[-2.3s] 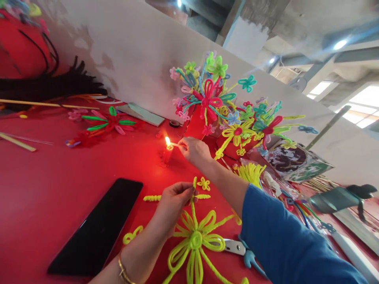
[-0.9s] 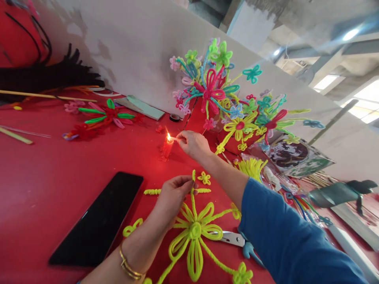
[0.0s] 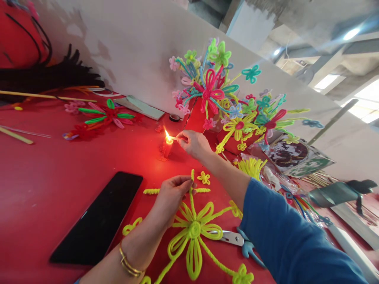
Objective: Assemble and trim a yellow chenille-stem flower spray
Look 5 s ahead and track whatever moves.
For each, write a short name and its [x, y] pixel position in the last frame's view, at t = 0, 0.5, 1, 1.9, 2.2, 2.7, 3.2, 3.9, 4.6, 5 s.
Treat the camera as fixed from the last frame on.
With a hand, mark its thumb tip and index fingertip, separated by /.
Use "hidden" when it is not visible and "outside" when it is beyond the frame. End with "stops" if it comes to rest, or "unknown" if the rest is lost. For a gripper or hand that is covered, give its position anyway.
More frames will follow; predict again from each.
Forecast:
small yellow chenille flower: [204, 178] [204, 178] [204, 178] [204, 178] [204, 178] [204, 178] [204, 178] [204, 178] [205, 177] [206, 169]
thin translucent glue stick: [175, 138] [201, 174] [202, 173] [204, 172] [204, 173] [203, 175] [203, 173] [206, 171] hidden hidden
right hand: [180, 140]/[177, 139] [211, 176]/[206, 176] [211, 175]/[206, 175] [212, 174]/[208, 172] [212, 174]/[208, 174] [211, 177]/[207, 177] [212, 175]/[207, 175] [214, 173]/[210, 174] [206, 181]/[204, 180] [211, 169]/[204, 167]

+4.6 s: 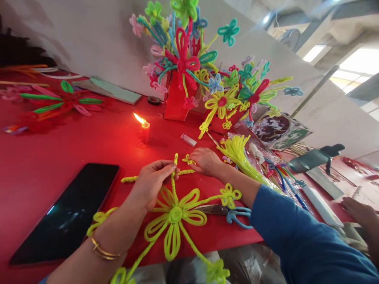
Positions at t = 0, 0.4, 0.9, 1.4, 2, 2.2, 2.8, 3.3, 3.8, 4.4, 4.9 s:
small yellow chenille flower: [189, 160] [190, 152] [180, 154] [185, 143] [176, 157] [177, 157] [173, 157] [173, 158] [174, 158] [175, 158] [178, 156]
left hand: [178, 166]/[176, 165] [178, 165]/[176, 165] [177, 163]/[174, 165] [178, 162]/[175, 164] [180, 165]/[178, 168] [180, 165]/[179, 169] [178, 162]/[174, 166] [179, 164]/[176, 167] [180, 165]/[177, 167] [181, 167]/[178, 168] [183, 169]/[181, 173]
right hand: [189, 164]/[188, 162] [194, 151]/[187, 150] [183, 152]/[186, 153] [191, 144]/[192, 143] [185, 161]/[180, 165] [185, 161]/[179, 165] [186, 166]/[177, 169] [175, 159]/[177, 159] [177, 159]/[178, 161] [175, 160]/[177, 163] [177, 156]/[178, 160]

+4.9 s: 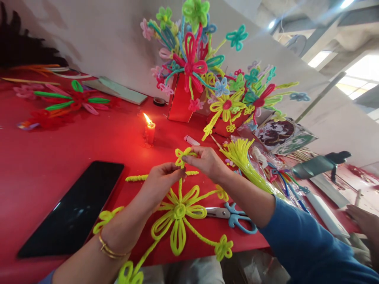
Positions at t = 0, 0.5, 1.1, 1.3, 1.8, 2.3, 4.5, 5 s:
large yellow chenille flower spray: [179, 211] [179, 211] [179, 211] [179, 211] [179, 211] [181, 209] [189, 203] [189, 203]
small yellow chenille flower: [182, 157] [181, 158] [182, 157] [182, 157] [181, 157] [171, 151] hidden [163, 160]
left hand: [188, 170]/[185, 173] [188, 171]/[184, 174] [188, 170]/[184, 173] [188, 171]/[183, 173] [189, 170]/[184, 174] [187, 164]/[181, 167] unknown
right hand: [182, 157]/[183, 161] [182, 156]/[183, 159] [181, 161]/[181, 147] [182, 159]/[182, 146] [181, 156]/[182, 139] [246, 188]/[245, 176] [259, 267]/[254, 269] outside

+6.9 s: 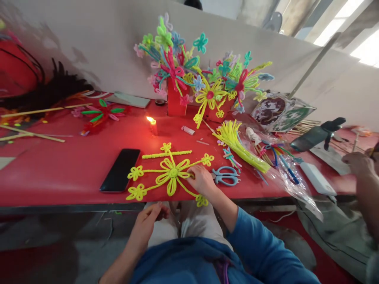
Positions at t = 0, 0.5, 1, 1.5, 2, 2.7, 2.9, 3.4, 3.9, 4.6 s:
large yellow chenille flower spray: [174, 173] [176, 173] [182, 184] [187, 186] [181, 190] [184, 194] [184, 193] [184, 192] [177, 175] [181, 180]
small yellow chenille flower: [166, 148] [162, 136] [191, 140] [192, 143] [198, 146] [199, 154] [198, 153] [199, 153] [185, 135] [206, 142]
left hand: [164, 203]/[168, 211] [163, 185]/[173, 181] [179, 184]/[179, 177] [187, 187]/[185, 178] [181, 190]/[181, 182] [184, 193]/[183, 183] [183, 194]/[183, 186] [183, 191]/[182, 184] [179, 174]/[181, 170] [172, 169]/[180, 175]
right hand: [187, 177]/[186, 176] [192, 174]/[192, 177] [202, 195]/[193, 186] [191, 188]/[185, 184] [216, 160]/[207, 162] [198, 150]/[196, 159] [198, 148]/[196, 157] [204, 148]/[199, 157] [186, 194]/[177, 178] [194, 187]/[193, 181]

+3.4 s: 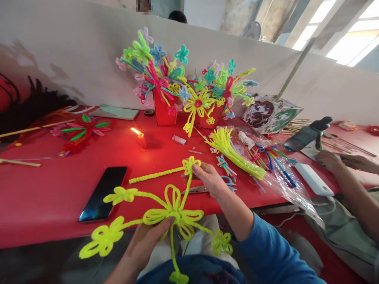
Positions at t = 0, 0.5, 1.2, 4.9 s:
large yellow chenille flower spray: [174, 216] [165, 198] [170, 203] [138, 185]
small yellow chenille flower: [191, 165] [173, 148] [197, 154] hidden
left hand: [173, 214]/[173, 204] [167, 195]/[170, 189] [159, 191]/[169, 196] [135, 189]/[136, 178]
right hand: [193, 164]/[189, 173] [174, 223]/[164, 203] [184, 211]/[183, 204] [171, 216]/[163, 220]

